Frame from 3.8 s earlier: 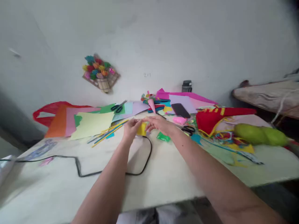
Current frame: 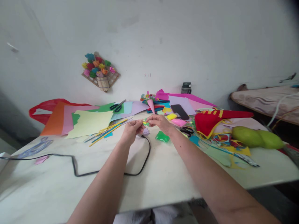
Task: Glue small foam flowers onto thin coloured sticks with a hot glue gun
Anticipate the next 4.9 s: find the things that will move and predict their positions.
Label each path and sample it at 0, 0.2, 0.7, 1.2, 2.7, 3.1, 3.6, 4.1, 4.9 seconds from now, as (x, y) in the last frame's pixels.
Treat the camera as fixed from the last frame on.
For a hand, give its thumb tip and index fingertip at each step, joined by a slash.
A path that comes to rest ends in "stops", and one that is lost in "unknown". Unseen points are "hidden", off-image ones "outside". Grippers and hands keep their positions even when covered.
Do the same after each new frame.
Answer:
left hand: (143, 121)/(143, 126) (144, 121)/(144, 126) (145, 122)/(145, 125) (144, 121)/(145, 124) (141, 119)/(146, 121) (136, 118)/(135, 122) stops
right hand: (148, 122)/(146, 122) (146, 122)/(146, 122) (144, 123)/(147, 121) (145, 123)/(143, 119) (151, 114)/(150, 121) (149, 117)/(150, 121) (153, 116)/(156, 118) (157, 115)/(157, 115) (159, 111)/(159, 118)

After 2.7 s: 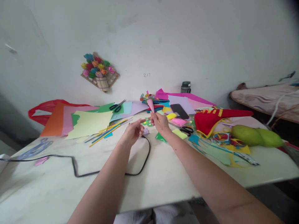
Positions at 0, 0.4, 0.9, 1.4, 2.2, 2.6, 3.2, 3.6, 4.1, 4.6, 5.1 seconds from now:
left hand: (141, 119)/(145, 121) (136, 118)/(135, 122) (135, 119)/(135, 123) stops
right hand: (151, 114)/(150, 120) (148, 117)/(150, 121) (152, 116)/(156, 118) (157, 115)/(157, 115) (158, 111)/(159, 118) (160, 115)/(156, 114) (155, 117)/(156, 120) (156, 116)/(159, 120) (158, 117)/(156, 116) stops

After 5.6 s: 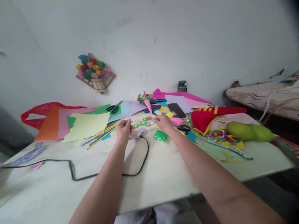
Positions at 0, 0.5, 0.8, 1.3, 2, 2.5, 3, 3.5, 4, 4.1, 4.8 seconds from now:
white hot glue gun: (134, 135) (134, 135) (134, 135) (134, 135) (134, 135) (134, 135) (134, 135) (134, 135) (130, 134) (130, 134) (126, 132)
left hand: (132, 120)/(131, 124) (131, 120)/(131, 124) (130, 120)/(130, 124) (130, 120)/(130, 124) (131, 120)/(130, 124) (131, 121)/(130, 125) (129, 121)/(129, 125) (124, 131)/(120, 126) (125, 136)/(122, 127) (125, 137)/(122, 126) (126, 137)/(121, 124)
right hand: (154, 120)/(153, 120) (154, 120)/(152, 121) (151, 119)/(153, 123) (157, 117)/(155, 116) (156, 115)/(157, 119) (156, 118)/(154, 119) (150, 123)/(151, 125) (152, 127)/(150, 128) (151, 126)/(151, 128) (150, 126)/(151, 128) (133, 139)/(130, 131)

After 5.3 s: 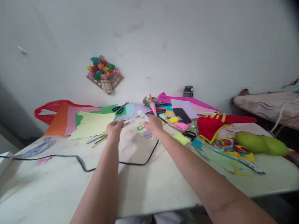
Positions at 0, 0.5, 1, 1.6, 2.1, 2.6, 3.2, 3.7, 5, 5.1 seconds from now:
white hot glue gun: (144, 117) (159, 115) (157, 117) (154, 116) (149, 119) (154, 120) (155, 116) (158, 115) (167, 107) (163, 110)
small lilac paper piece: (148, 134) (148, 133) (148, 130) (149, 127) hidden hidden (131, 123) (140, 127) (147, 126) (145, 125)
left hand: (125, 119)/(125, 123) (148, 132)/(143, 132) (147, 127)/(143, 129) (147, 123)/(144, 127) (146, 126)/(149, 129) (145, 127)/(146, 128) (131, 122)/(131, 124) (141, 127)/(138, 128) (148, 126)/(145, 128) (146, 126)/(143, 126)
right hand: (146, 122)/(146, 119) (155, 121)/(156, 121) (154, 124)/(155, 122) (152, 125)/(151, 123) (150, 125)/(149, 123) (148, 127)/(148, 125) (148, 125)/(149, 123) (152, 125)/(154, 124) (160, 114)/(161, 115) (157, 116)/(158, 119)

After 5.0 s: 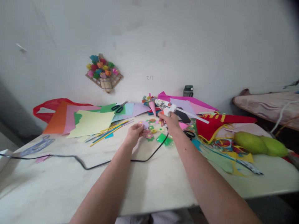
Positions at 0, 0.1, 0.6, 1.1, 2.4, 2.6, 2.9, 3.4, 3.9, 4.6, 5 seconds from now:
white hot glue gun: (165, 107) (161, 109) (152, 118) stops
small lilac paper piece: (145, 125) (143, 124) (137, 123) stops
left hand: (146, 126)/(143, 127) (144, 125)/(141, 126) (137, 124)/(134, 123) (137, 124)/(135, 124) stops
right hand: (159, 113)/(159, 115) (156, 115)/(157, 118) (148, 124)/(151, 127) (147, 125)/(151, 129) stops

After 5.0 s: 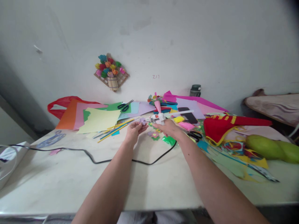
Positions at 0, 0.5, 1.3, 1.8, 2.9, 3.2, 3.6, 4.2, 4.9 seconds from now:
white hot glue gun: (158, 118) (158, 118) (157, 118) (158, 116) (140, 133) (145, 136) stops
small lilac paper piece: (143, 122) (143, 122) (142, 121) (142, 121) (139, 118) (145, 120) (146, 120) (146, 121) (151, 122)
left hand: (144, 123)/(141, 124) (144, 123)/(142, 125) (143, 123)/(142, 124) (143, 123)/(141, 124) (139, 119)/(136, 121) (145, 122)/(142, 123) (145, 122)/(143, 124) (147, 123)/(144, 124) (152, 125)/(149, 125)
right hand: (153, 125)/(157, 126) (153, 125)/(156, 126) (153, 125)/(155, 126) (154, 121)/(156, 125) (145, 130)/(146, 130) (162, 130)/(163, 131) (161, 129)/(160, 131) (161, 131)/(160, 132) (155, 119)/(157, 126)

